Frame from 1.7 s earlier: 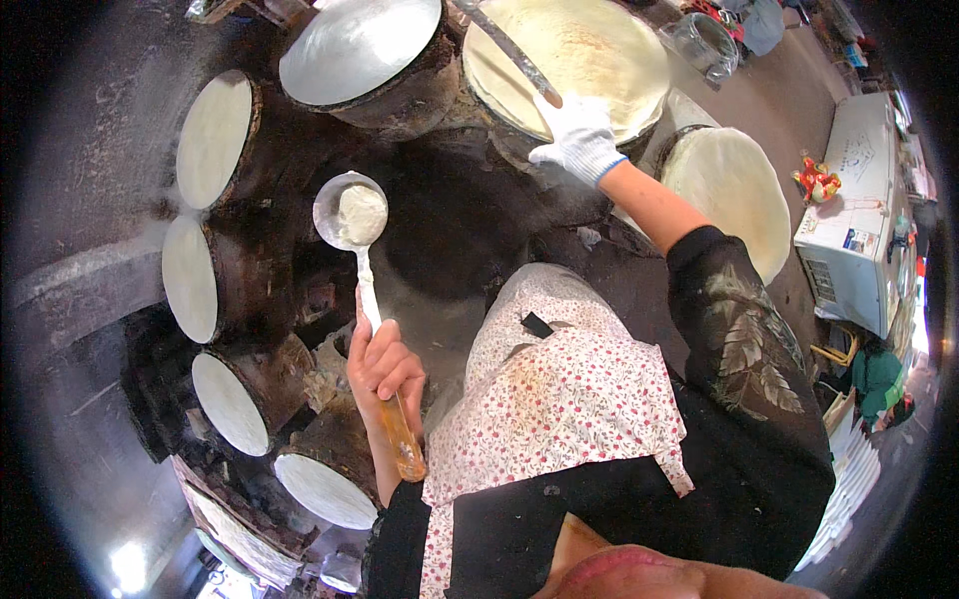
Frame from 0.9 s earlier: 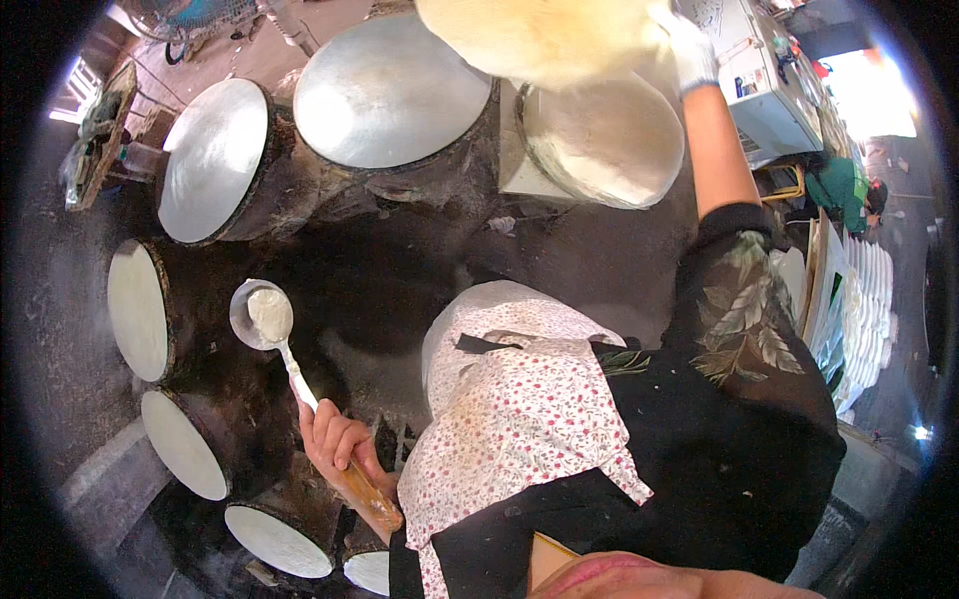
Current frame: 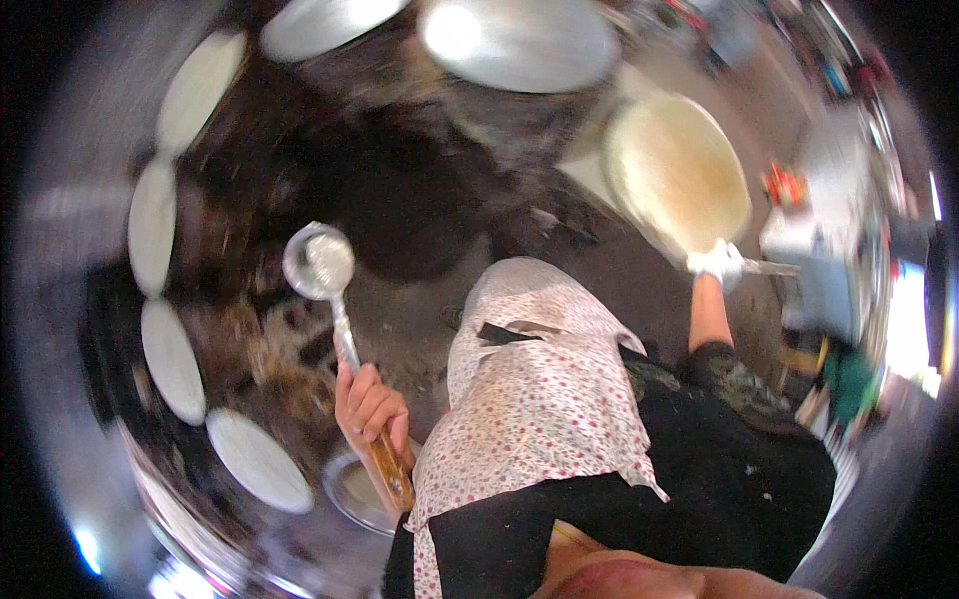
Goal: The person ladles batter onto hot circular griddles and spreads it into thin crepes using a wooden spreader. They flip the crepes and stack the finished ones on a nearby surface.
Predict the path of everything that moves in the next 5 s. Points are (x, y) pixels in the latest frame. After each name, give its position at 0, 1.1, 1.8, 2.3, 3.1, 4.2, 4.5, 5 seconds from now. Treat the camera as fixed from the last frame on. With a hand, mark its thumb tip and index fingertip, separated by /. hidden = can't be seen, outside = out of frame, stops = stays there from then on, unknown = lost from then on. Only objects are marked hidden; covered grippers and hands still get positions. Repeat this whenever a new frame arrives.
metal ladle with wooden handle: (346, 341) (423, 482) outside outside (151, 351) (250, 85) (200, 124) (197, 175)
long flat spreader with wooden handle: (767, 268) (405, 486) outside (318, 568) (254, 203) (326, 91) (326, 91) (303, 74)
left hand: (337, 364)/(341, 393) (416, 483)/(423, 487) outside outside (148, 353)/(146, 347) (261, 95)/(265, 68) (196, 143)/(204, 114) (192, 206)/(200, 177)
right hand: (718, 235)/(722, 237) (414, 472)/(410, 465) (403, 579)/(385, 588) (351, 543)/(330, 539) (317, 289)/(304, 239) (302, 172)/(330, 155) (308, 154)/(330, 132) (302, 137)/(320, 115)

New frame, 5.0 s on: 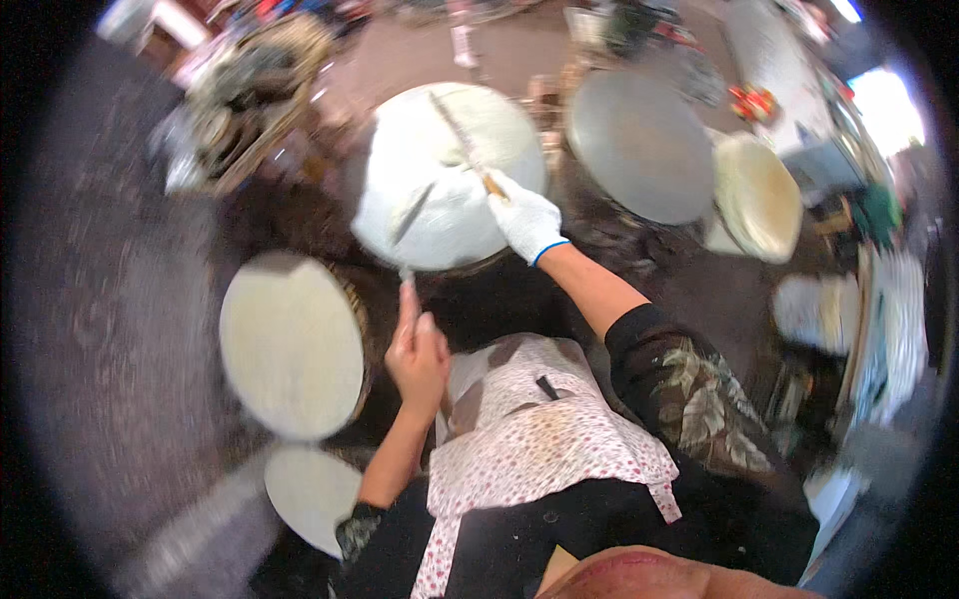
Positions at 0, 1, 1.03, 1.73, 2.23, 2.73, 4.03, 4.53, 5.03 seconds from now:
metal ladle with wooden handle: (408, 285) (405, 342) (407, 344) (431, 357) (443, 369) (435, 374) (462, 309) (425, 337) (428, 356)
long flat spreader with wooden handle: (465, 142) (428, 178) (437, 177) (418, 210) (462, 170) (427, 142) (520, 200) (444, 188) (482, 196)
left hand: (425, 320)/(409, 286) (426, 383)/(403, 349) (429, 385)/(406, 351) (463, 389)/(433, 363) (475, 394)/(443, 376) (468, 396)/(435, 383) (483, 344)/(457, 317) (481, 357)/(395, 344) (469, 379)/(415, 354)
right hand: (504, 203)/(504, 178) (487, 223)/(481, 203) (490, 220)/(483, 202) (483, 220)/(467, 207) (499, 192)/(482, 183) (484, 192)/(468, 182) (590, 228)/(573, 204) (475, 254)/(463, 215) (513, 251)/(502, 225)

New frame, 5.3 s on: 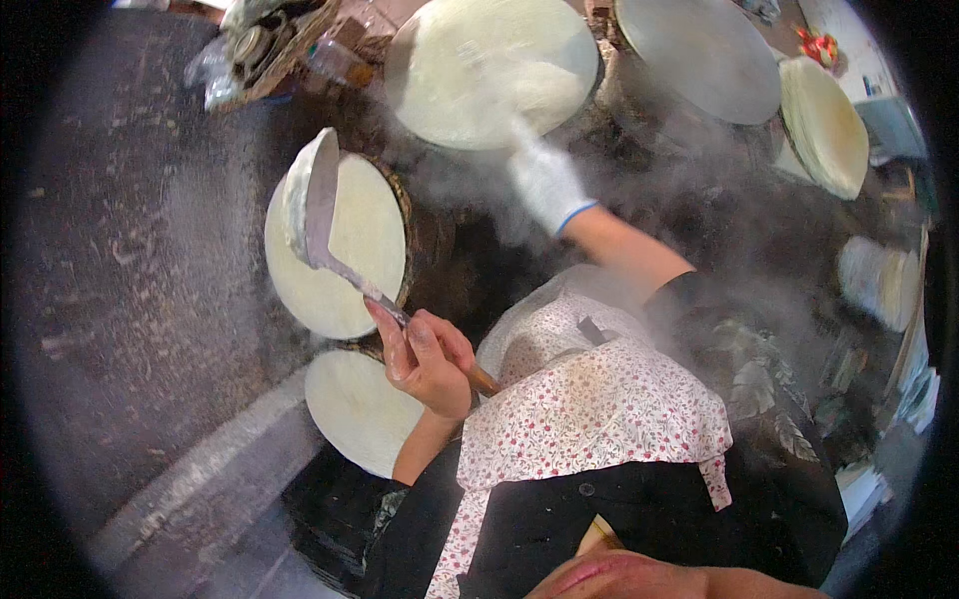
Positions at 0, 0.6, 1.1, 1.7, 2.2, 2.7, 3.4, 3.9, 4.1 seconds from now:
metal ladle with wooden handle: (370, 291) (373, 260) (426, 227) (435, 211) (468, 129) (448, 210) (426, 159) (548, 97) (558, 102)
long flat spreader with wooden handle: (499, 97) (534, 80) (534, 44) (538, 70) (580, 45) (578, 48) (495, 189) (649, 127) (642, 152)
left hand: (412, 323)/(367, 292) (421, 302)/(362, 261) (472, 272)/(409, 231) (464, 251)/(427, 211) (472, 129)/(464, 118) (449, 215)/(442, 267) (404, 162)/(395, 190) (551, 101)/(540, 87) (565, 117)/(555, 89)
right hand: (523, 170)/(512, 139) (573, 144)/(556, 114) (588, 108)/(568, 80) (586, 118)/(579, 100) (613, 112)/(604, 86) (626, 138)/(614, 112) (548, 230)/(537, 206) (658, 207)/(659, 174) (648, 213)/(652, 186)

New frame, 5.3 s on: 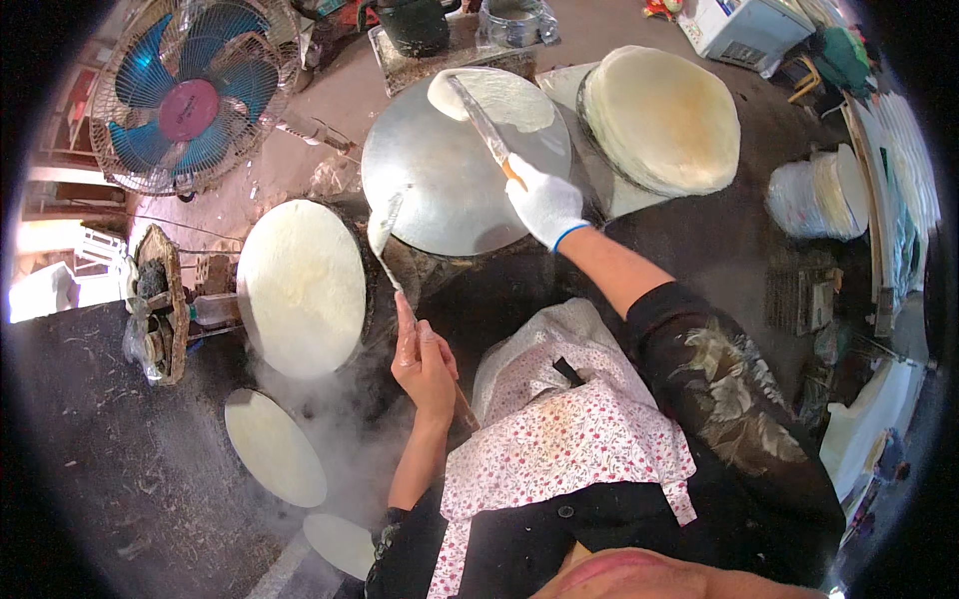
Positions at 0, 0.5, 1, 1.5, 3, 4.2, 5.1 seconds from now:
metal ladle with wooden handle: (397, 288) (404, 318) (446, 312) (477, 317) (473, 342) (392, 300) (320, 355)
long flat spreader with wooden handle: (481, 123) (521, 112) (454, 141) (469, 133) (449, 141) (447, 182) (373, 189)
left hand: (427, 327)/(402, 295) (434, 352)/(408, 322) (478, 349)/(449, 322) (511, 348)/(480, 323) (515, 359)/(476, 348) (424, 305)/(391, 300) (407, 360)/(318, 364)
right hand: (531, 186)/(531, 163) (532, 174)/(527, 153) (508, 176)/(496, 158) (519, 166)/(505, 148) (495, 161)/(483, 150) (513, 179)/(493, 166) (439, 236)/(408, 204)

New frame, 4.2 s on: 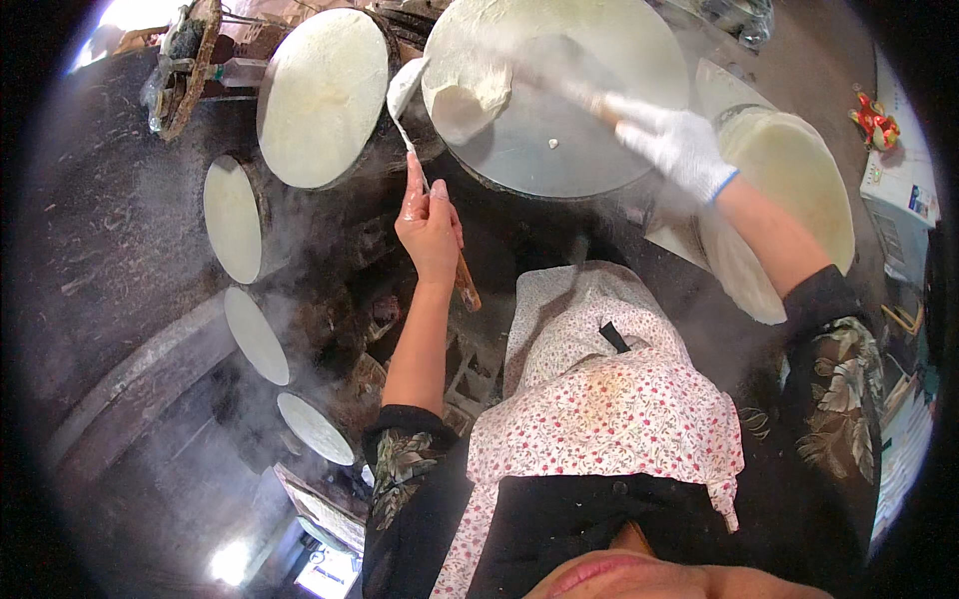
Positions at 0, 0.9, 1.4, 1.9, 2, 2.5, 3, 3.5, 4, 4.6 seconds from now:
metal ladle with wooden handle: (414, 156) (276, 208) (357, 238) (399, 219) (406, 225) (491, 241) (512, 292) (513, 264) (533, 229) (549, 222)
long flat spreader with wooden handle: (551, 79) (469, 35) (546, 36) (544, 60) (624, 95) (673, 80) (709, 73) (594, 144) (713, 37) (706, 43)
left hand: (440, 181)/(413, 154) (368, 260)/(270, 216) (396, 283)/(353, 240) (433, 274)/(399, 223) (443, 277)/(406, 225) (521, 297)/(482, 242) (552, 335)/(504, 289) (552, 312)/(506, 261) (566, 285)/(525, 231) (579, 283)/(539, 227)
right hand: (619, 128)/(609, 99) (504, 123)/(495, 73) (556, 115)/(565, 70) (578, 155)/(587, 111) (616, 171)/(628, 133) (672, 175)/(673, 141) (705, 138)/(700, 104) (651, 213)/(646, 183) (728, 121)/(728, 85) (714, 130)/(714, 106)

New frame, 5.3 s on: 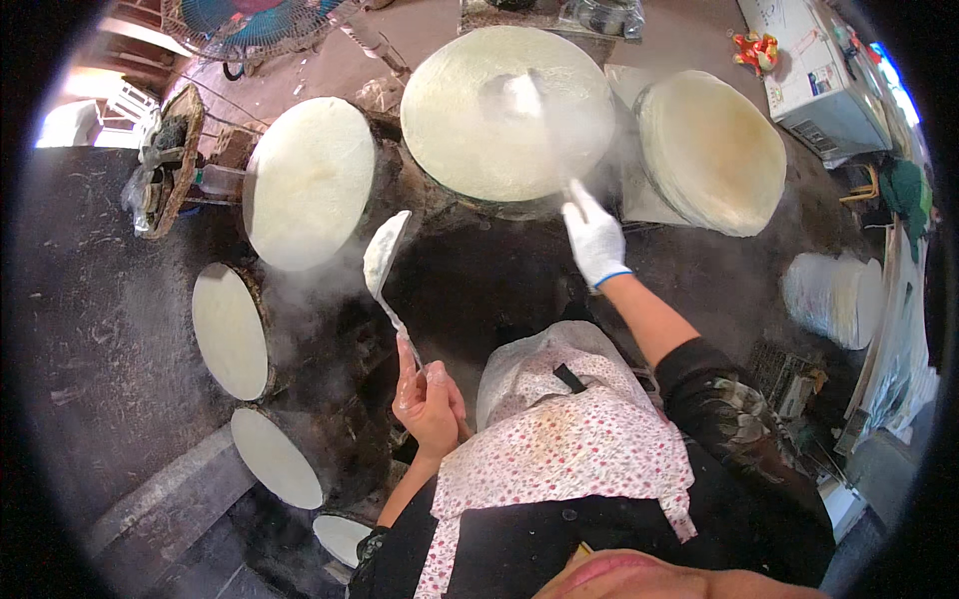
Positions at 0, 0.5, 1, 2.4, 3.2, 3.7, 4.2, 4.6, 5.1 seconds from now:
metal ladle with wooden handle: (402, 329) (412, 349) (379, 241) (354, 351) (442, 453) (481, 510) (561, 565) (605, 557) (642, 554)
long flat spreader with wooden handle: (551, 132) (542, 122) (501, 115) (555, 149) (548, 45) (441, 110) (364, 523) (402, 545) outside
thin round crepe: hidden hidden hidden hidden (462, 586) (462, 586) (462, 586) (462, 586) outside
left hand: (434, 369)/(402, 335) (442, 384)/(412, 353) (406, 280)/(380, 245) (351, 372)/(348, 343) (453, 464)/(463, 484) (493, 517)/(473, 508) (586, 562)/(589, 572) (628, 552)/(616, 563) (660, 549)/(660, 556)
right hand: (569, 193)/(572, 171) (566, 175)/(565, 154) (559, 177)/(554, 154) (576, 244)/(574, 220) (576, 72)/(563, 61) (502, 165)/(482, 130) (399, 489)/(402, 491) (406, 525)/(398, 510) (360, 598)/(363, 591)

